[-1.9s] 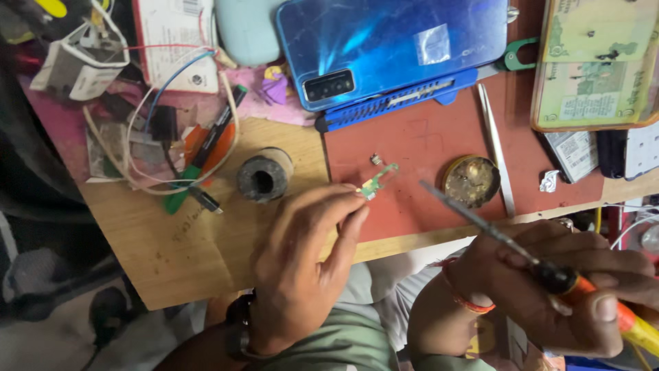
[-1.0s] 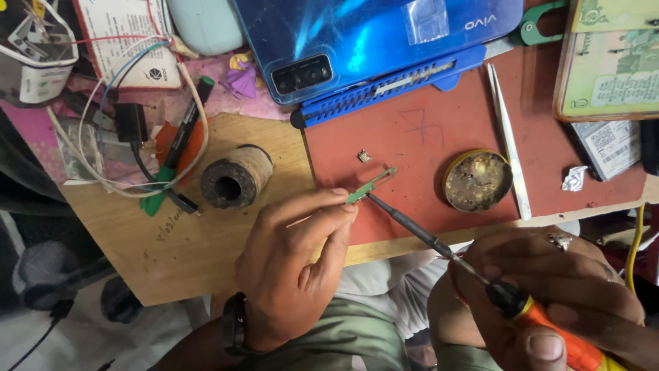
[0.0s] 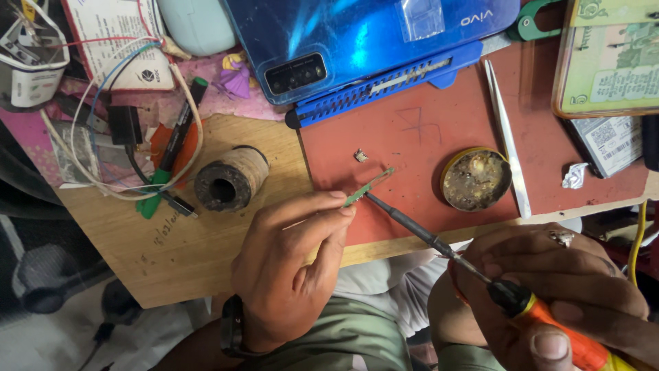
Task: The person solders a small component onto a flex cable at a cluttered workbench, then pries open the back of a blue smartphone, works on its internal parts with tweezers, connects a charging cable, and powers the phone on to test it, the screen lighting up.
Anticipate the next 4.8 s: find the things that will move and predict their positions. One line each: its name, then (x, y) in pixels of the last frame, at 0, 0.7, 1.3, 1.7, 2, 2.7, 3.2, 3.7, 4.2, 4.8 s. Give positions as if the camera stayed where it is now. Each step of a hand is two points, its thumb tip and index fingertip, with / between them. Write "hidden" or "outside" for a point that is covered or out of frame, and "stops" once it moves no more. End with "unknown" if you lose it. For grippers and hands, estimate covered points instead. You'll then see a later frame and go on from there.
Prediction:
right hand: (538, 315)/(553, 279) (537, 311)/(536, 273) (532, 309)/(516, 279) (529, 312)/(521, 281) (518, 300)/(520, 271) (510, 310)/(517, 285) (516, 325)/(514, 285) (509, 306)/(516, 283) (518, 318)/(511, 282) (526, 321)/(517, 284)

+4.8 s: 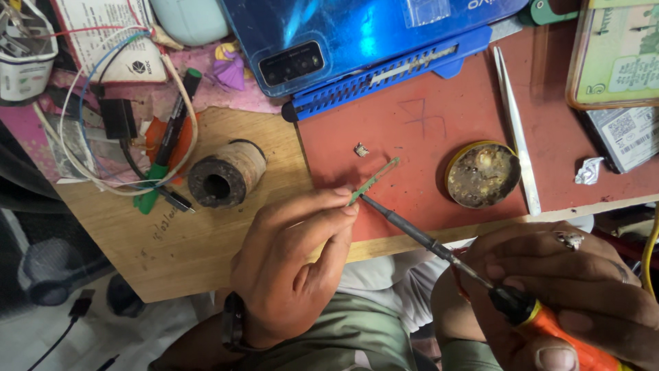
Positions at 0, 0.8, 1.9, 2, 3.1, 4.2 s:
orange-handled soldering iron: (508, 301) (509, 301) (509, 301) (510, 301) (522, 293) (525, 298)
right hand: (533, 320)/(524, 281) (526, 322)/(518, 272) (501, 310)/(511, 269) (520, 326)/(515, 272) (558, 319)/(521, 266) (540, 307)/(537, 279)

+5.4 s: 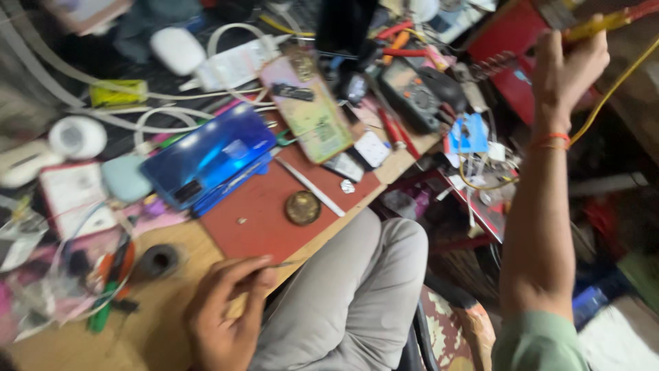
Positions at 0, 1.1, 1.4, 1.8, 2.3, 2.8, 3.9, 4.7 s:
small green circuit board: (280, 265) (302, 244) (302, 247) (302, 251) (303, 251) (304, 255) stops
left hand: (266, 271)/(263, 256) (284, 259)/(282, 230) (285, 264)/(281, 232) (288, 270)/(282, 235) (288, 270)/(283, 236) (289, 274)/(285, 238) (289, 275)/(288, 243) (292, 277)/(289, 245)
right hand: (560, 14)/(566, 19) (325, 250)/(331, 224) (326, 254)/(330, 226) (326, 255)/(330, 229) (326, 255)/(331, 230) (329, 260)/(332, 236) (329, 264)/(332, 245) (325, 262)/(328, 240)

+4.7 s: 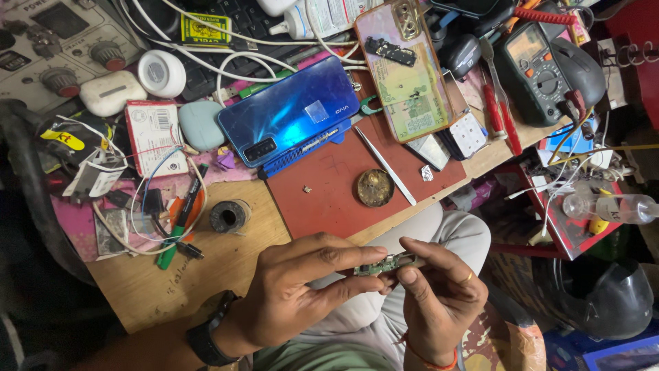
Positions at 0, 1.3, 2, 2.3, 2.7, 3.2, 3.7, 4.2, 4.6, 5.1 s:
small green circuit board: (385, 265) (374, 230) (369, 214) (375, 215) (430, 223) (465, 225) (476, 217) (411, 223) (406, 236) (414, 246)
blue Vivo smartphone: (288, 111) (288, 111) (288, 111) (288, 111) (305, 108) (310, 98) (349, 212) (345, 206) (344, 207) (340, 212)
left hand: (374, 289)/(380, 252) (356, 164)/(355, 124) (300, 227)/(310, 209) (283, 202)/(298, 180) (329, 150)/(314, 87) (328, 105)/(310, 59) (360, 212)/(345, 137) (361, 223)/(363, 153) (387, 209)/(384, 141) (393, 205)/(400, 143)
right hand: (405, 270)/(411, 244) (393, 237)/(391, 225) (392, 220)/(386, 208) (396, 220)/(393, 207) (436, 228)/(439, 220) (470, 226)/(471, 224) (468, 222)/(467, 216) (421, 221)/(422, 215) (416, 231)/(417, 228) (422, 238)/(423, 234)

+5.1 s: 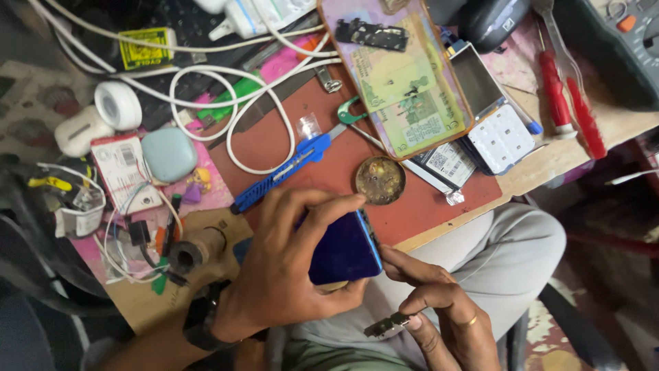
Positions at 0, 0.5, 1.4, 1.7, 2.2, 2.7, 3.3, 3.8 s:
small green circuit board: (389, 326) (449, 267) (374, 249) (404, 270) (399, 330) (376, 338) hidden hidden
blue Vivo smartphone: (324, 248) (359, 227) (361, 348) outside outside outside outside outside
left hand: (357, 272)/(353, 198) (362, 269)/(355, 195) (352, 361)/(318, 291) (356, 352)/(328, 304) (356, 341)/(324, 320) (327, 338)/(316, 321) (338, 348)/(303, 330) (331, 347)/(307, 333)
right hand: (403, 314)/(407, 307) (450, 268)/(457, 264) (398, 268)/(408, 262) (428, 290)/(448, 285) (420, 341)/(445, 350) (383, 334)/(411, 345) (361, 337)/(377, 344) (352, 340)/(397, 329)

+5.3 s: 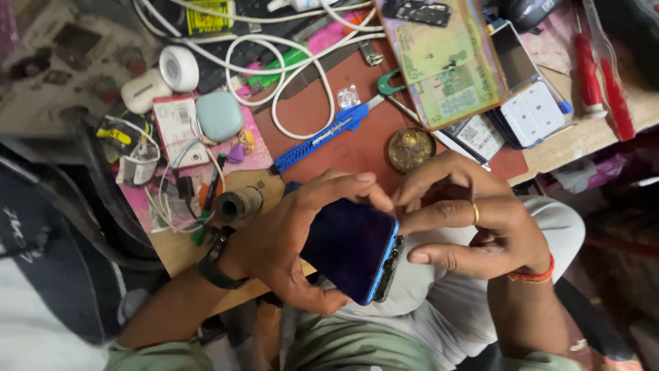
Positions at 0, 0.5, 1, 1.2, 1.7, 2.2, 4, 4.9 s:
blue Vivo smartphone: (340, 243) (331, 248) (323, 250) (326, 251) (326, 251) (327, 256) (361, 218) (342, 214)
left hand: (350, 295)/(361, 182) (339, 301)/(341, 180) (329, 305)/(327, 190) (329, 306)/(328, 190) (328, 307)/(335, 186) (326, 309)/(330, 195) (375, 225)/(396, 190) (362, 250)/(387, 206)
right hand: (414, 259)/(404, 229) (402, 262)/(393, 222) (397, 257)/(388, 221) (398, 263)/(393, 227) (395, 264)/(391, 229) (394, 267)/(398, 226) (438, 191)/(436, 173) (577, 109)/(585, 103)

